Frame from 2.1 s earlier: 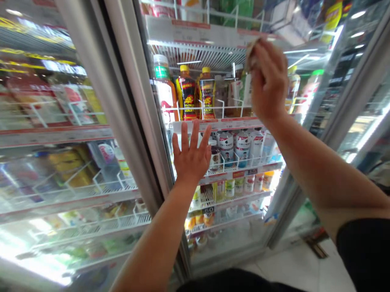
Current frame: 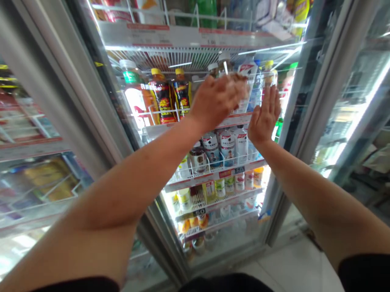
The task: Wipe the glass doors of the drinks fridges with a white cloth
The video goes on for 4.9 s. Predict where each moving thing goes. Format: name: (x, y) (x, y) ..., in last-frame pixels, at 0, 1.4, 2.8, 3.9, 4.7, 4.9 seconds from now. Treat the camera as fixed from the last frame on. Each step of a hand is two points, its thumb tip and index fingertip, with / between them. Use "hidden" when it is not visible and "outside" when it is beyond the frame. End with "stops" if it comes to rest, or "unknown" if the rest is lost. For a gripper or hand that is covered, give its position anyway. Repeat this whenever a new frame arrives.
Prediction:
crumpled white cloth: (236, 86) (207, 136) (195, 153) (178, 70) (216, 133) (187, 116)
left hand: (236, 94)/(247, 87) (199, 135)/(213, 128) (186, 158)/(204, 150) (185, 97)/(193, 77) (207, 144)/(223, 134) (187, 134)/(197, 115)

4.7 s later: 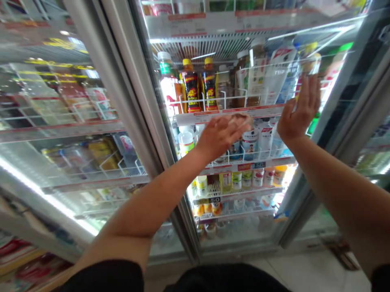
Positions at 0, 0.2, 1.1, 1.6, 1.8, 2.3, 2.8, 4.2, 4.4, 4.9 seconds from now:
crumpled white cloth: (241, 122) (216, 104) (205, 139) (225, 163) (208, 136) (200, 156) (199, 141) (263, 170) (241, 133) (250, 141)
left hand: (231, 133)/(249, 123) (213, 121)/(225, 102) (200, 151)/(210, 141) (216, 166)/(230, 160) (202, 153)/(214, 142) (199, 170)/(208, 161) (199, 156)/(207, 144) (258, 174)/(268, 164) (248, 144)/(244, 132) (255, 152)/(258, 140)
right hand: (292, 102)/(305, 79) (291, 104)/(305, 80) (291, 104)/(307, 79) (279, 115)/(300, 90) (279, 114)/(299, 89) (282, 115)/(298, 91) (285, 115)/(298, 93) (295, 133)/(297, 114) (295, 131)/(296, 113) (297, 132)/(304, 113)

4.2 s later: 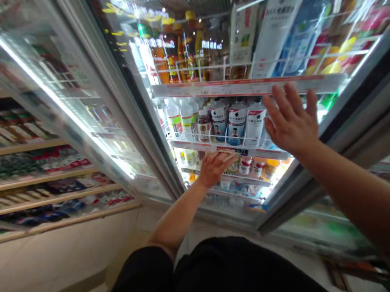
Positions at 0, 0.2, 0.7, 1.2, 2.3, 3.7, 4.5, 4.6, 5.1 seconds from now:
crumpled white cloth: (227, 157) (194, 112) (207, 123) (200, 144) (176, 168) (206, 138) (241, 134) (245, 123) (244, 106)
left hand: (222, 159)/(233, 152) (202, 125)/(201, 112) (213, 136)/(218, 123) (207, 153)/(209, 143) (182, 170)/(178, 165) (209, 144)/(208, 134) (214, 143)/(208, 126) (205, 136)/(196, 119) (202, 136)/(192, 118)
right hand: (266, 122)/(265, 96) (268, 120)/(262, 95) (270, 121)/(269, 96) (270, 121)/(264, 98) (269, 123)/(262, 101) (267, 123)/(269, 100) (247, 147)/(231, 142) (252, 137)/(238, 128) (245, 131)/(234, 116)

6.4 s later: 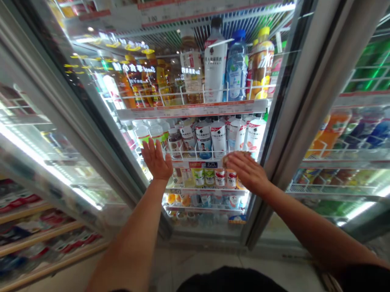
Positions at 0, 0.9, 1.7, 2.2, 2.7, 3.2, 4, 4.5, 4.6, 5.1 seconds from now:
crumpled white cloth: (233, 160) (214, 144) (154, 154) (120, 136) (133, 138) (157, 127) (217, 165) (215, 161) (217, 152) (213, 157)
left hand: (169, 156)/(157, 140) (169, 156)/(158, 141) (157, 165)/(150, 151) (138, 171)/(126, 160) (117, 122)/(103, 100) (123, 127)/(110, 107) (200, 156)/(202, 142) (200, 175)/(206, 162) (197, 175)/(202, 163) (184, 182)/(187, 170)
right hand: (238, 171)/(228, 164) (222, 156)/(209, 145) (169, 160)/(147, 150) (139, 144)/(111, 130) (151, 139)/(123, 127) (171, 135)/(148, 120) (231, 166)/(219, 157) (226, 166)/(214, 156) (226, 160)/(214, 149) (215, 167)/(205, 158)

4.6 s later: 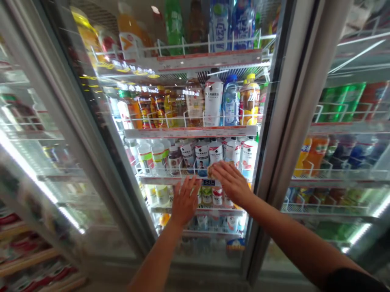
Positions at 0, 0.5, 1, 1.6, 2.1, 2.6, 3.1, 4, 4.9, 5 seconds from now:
crumpled white cloth: (215, 170) (211, 175) (174, 173) (124, 163) (60, 185) (26, 187) (41, 171) (33, 155) (8, 154) outside
left hand: (195, 193)/(201, 180) (182, 200)/(186, 188) (156, 205)/(162, 191) (95, 201)/(102, 187) (73, 183)/(57, 171) (46, 185)/(34, 173) (38, 161)/(17, 148) (15, 153)/outside (11, 154)/outside outside
right hand: (223, 178)/(212, 168) (213, 185)/(204, 176) (178, 183)/(166, 175) (131, 173)/(113, 162) (71, 197)/(43, 190) (37, 200)/(8, 193) (50, 185)/(28, 176) (41, 167)/(15, 158) (27, 159)/outside (16, 149)/outside

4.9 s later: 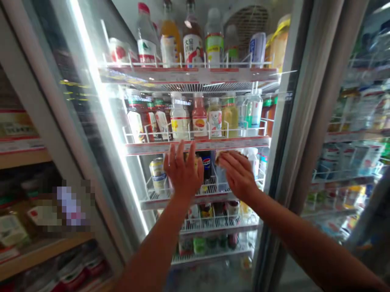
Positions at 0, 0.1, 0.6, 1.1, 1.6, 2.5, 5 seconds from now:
crumpled white cloth: (224, 157) (222, 142) (234, 118) (218, 114) (200, 144) (162, 65) hidden
left hand: (198, 160)/(193, 143) (185, 158)/(180, 140) (173, 157)/(164, 137) (173, 158)/(161, 138) (194, 163)/(208, 155) (181, 98)/(187, 75) unknown
right hand: (232, 164)/(226, 151) (228, 152)/(220, 138) (229, 136)/(224, 117) (219, 129)/(209, 108) (224, 141)/(224, 117) (238, 140)/(240, 118) (241, 140)/(238, 119)

